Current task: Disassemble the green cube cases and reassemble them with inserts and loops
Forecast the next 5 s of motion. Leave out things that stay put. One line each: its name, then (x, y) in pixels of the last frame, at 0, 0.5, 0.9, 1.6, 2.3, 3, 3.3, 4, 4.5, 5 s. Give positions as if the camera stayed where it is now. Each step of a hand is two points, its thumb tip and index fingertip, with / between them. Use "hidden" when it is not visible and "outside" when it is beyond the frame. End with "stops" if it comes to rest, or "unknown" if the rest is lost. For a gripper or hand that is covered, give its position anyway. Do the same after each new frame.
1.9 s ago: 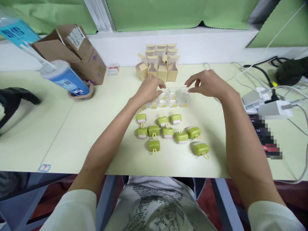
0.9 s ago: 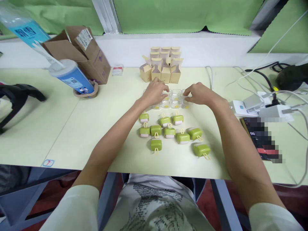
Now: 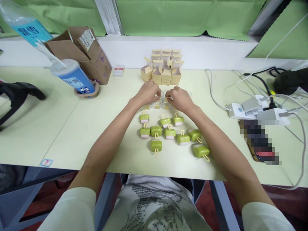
left hand: (157, 98)/(159, 99) (158, 98)/(159, 99) (159, 99)/(160, 98) (147, 99)/(148, 98) (149, 97)/(150, 97) (156, 110)/(143, 81) (157, 110)/(143, 84) (154, 108)/(142, 84) stops
right hand: (170, 98)/(166, 99) (170, 98)/(166, 99) (169, 98)/(166, 98) (191, 94)/(185, 93) (185, 99)/(184, 99) (175, 114)/(196, 85) (174, 109)/(193, 87) (172, 109)/(189, 86) stops

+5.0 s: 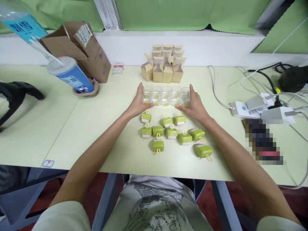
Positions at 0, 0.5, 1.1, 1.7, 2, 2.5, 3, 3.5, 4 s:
green case with loop: (158, 146) (158, 146) (158, 146) (158, 146) (158, 146) (158, 146) (158, 146) (159, 145) (157, 155)
left hand: (156, 106)/(141, 80) (156, 107)/(141, 81) (154, 106)/(142, 81) (153, 106)/(143, 82) (153, 106)/(143, 82) (153, 104)/(143, 82) (138, 135)/(142, 121) (162, 150)/(163, 138) (160, 162)/(158, 141)
right hand: (174, 107)/(190, 83) (176, 107)/(187, 84) (177, 107)/(183, 84) (177, 104)/(180, 80) (173, 94)/(171, 86) (173, 93)/(172, 84) (203, 151)/(203, 123) (186, 146)/(191, 126) (180, 161)/(192, 143)

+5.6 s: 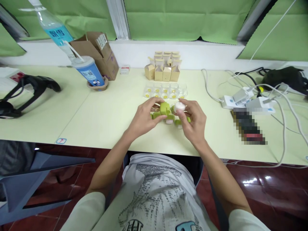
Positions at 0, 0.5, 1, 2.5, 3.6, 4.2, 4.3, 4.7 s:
green case with loop: (165, 108) (137, 107) (139, 106) hidden hidden (134, 105) stops
green case with loop: (148, 105) (148, 105) (148, 105) (148, 108) (164, 100) (163, 118) (163, 118) (166, 110)
pale pink insert: (180, 107) (201, 104) (199, 106) (191, 96) hidden (189, 98) stops
left hand: (164, 115)/(164, 103) (133, 109)/(138, 101) (137, 109)/(140, 99) (145, 108)/(150, 106) (159, 108)/(157, 104) (163, 115)/(172, 106) (162, 115)/(171, 108) (165, 115)/(173, 105)
right hand: (178, 110)/(176, 100) (198, 109)/(199, 101) (198, 108)/(197, 102) (190, 99)/(190, 93) (179, 113)/(182, 99) (170, 118)/(165, 106) (169, 119)/(164, 106) (171, 114)/(169, 105)

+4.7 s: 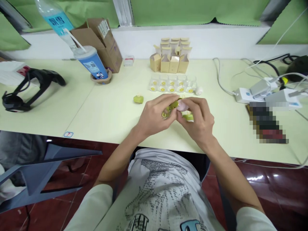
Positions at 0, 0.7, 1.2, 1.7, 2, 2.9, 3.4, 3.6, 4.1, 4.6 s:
green case with loop: (174, 105) (151, 96) (149, 97) (150, 100) hidden hidden (150, 100) stops
green case with loop: (152, 111) (152, 111) (152, 111) (152, 111) (152, 111) (166, 110) (169, 112) (169, 107) (149, 97) (135, 109)
pale pink insert: (182, 105) (209, 88) (207, 90) stops
pale pink insert: hidden hidden hidden hidden hidden (179, 112) (183, 110) (181, 106) (240, 70) (216, 88)
left hand: (172, 110)/(182, 99) (151, 101)/(151, 93) (149, 101)/(152, 94) (147, 101)/(153, 94) (154, 115)/(158, 106) (173, 109)/(173, 106) (173, 108)/(182, 98) (172, 105)/(177, 97) (152, 105)/(151, 94) (135, 112)/(138, 104)
right hand: (179, 109)/(178, 99) (206, 90)/(205, 85) (203, 95)/(202, 87) (207, 89)/(210, 77) (173, 104)/(167, 101) (168, 116)/(166, 104) (179, 112)/(170, 104) (176, 110)/(173, 100) (221, 81)/(229, 69) (210, 94)/(210, 88)

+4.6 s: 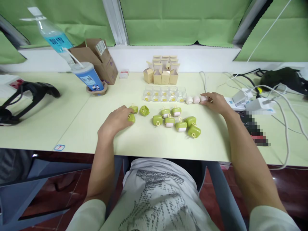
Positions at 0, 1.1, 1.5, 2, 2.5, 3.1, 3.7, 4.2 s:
green case with loop: (157, 120) (157, 120) (157, 120) (157, 120) (157, 120) (164, 113) (165, 117) (168, 114)
left hand: (131, 121)/(134, 113) (134, 118)/(135, 111) (146, 115)/(147, 111) (154, 123)/(159, 112) (158, 122)/(158, 115) (171, 116)/(169, 106) (166, 116)/(169, 115) (175, 120)/(173, 109)
right hand: (201, 102)/(200, 97) (194, 103)/(197, 96) (195, 102)/(198, 98) (197, 102)/(203, 89) (171, 125)/(166, 122) (168, 120)/(164, 107) (170, 120)/(164, 112) (170, 118)/(168, 108)

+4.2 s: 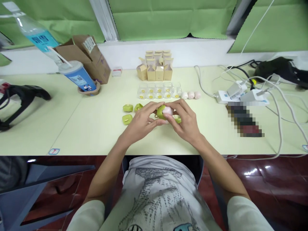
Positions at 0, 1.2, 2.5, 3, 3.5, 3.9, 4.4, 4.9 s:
green case with loop: (161, 112) (152, 113) (145, 116) stops
green case with loop: (161, 110) (161, 110) (160, 110) (162, 110) (163, 113) (164, 110) (154, 108) (156, 114)
pale pink insert: (168, 112) (185, 100) stops
pale pink insert: hidden hidden (164, 111) (168, 112) (169, 114) (171, 109) (197, 94) (193, 99)
left hand: (169, 116)/(167, 106) (152, 117)/(154, 111) (164, 113)/(154, 107) (163, 113)/(167, 104) (164, 114)/(166, 107) (170, 118)/(167, 104) (156, 113)/(156, 103) (154, 116)/(157, 111)
right hand: (164, 115)/(162, 105) (183, 103)/(187, 100) (164, 113)/(165, 100) (172, 113)/(161, 102) (169, 115)/(160, 106) (168, 112)/(164, 103) (195, 94)/(196, 87) (191, 102)/(193, 97)

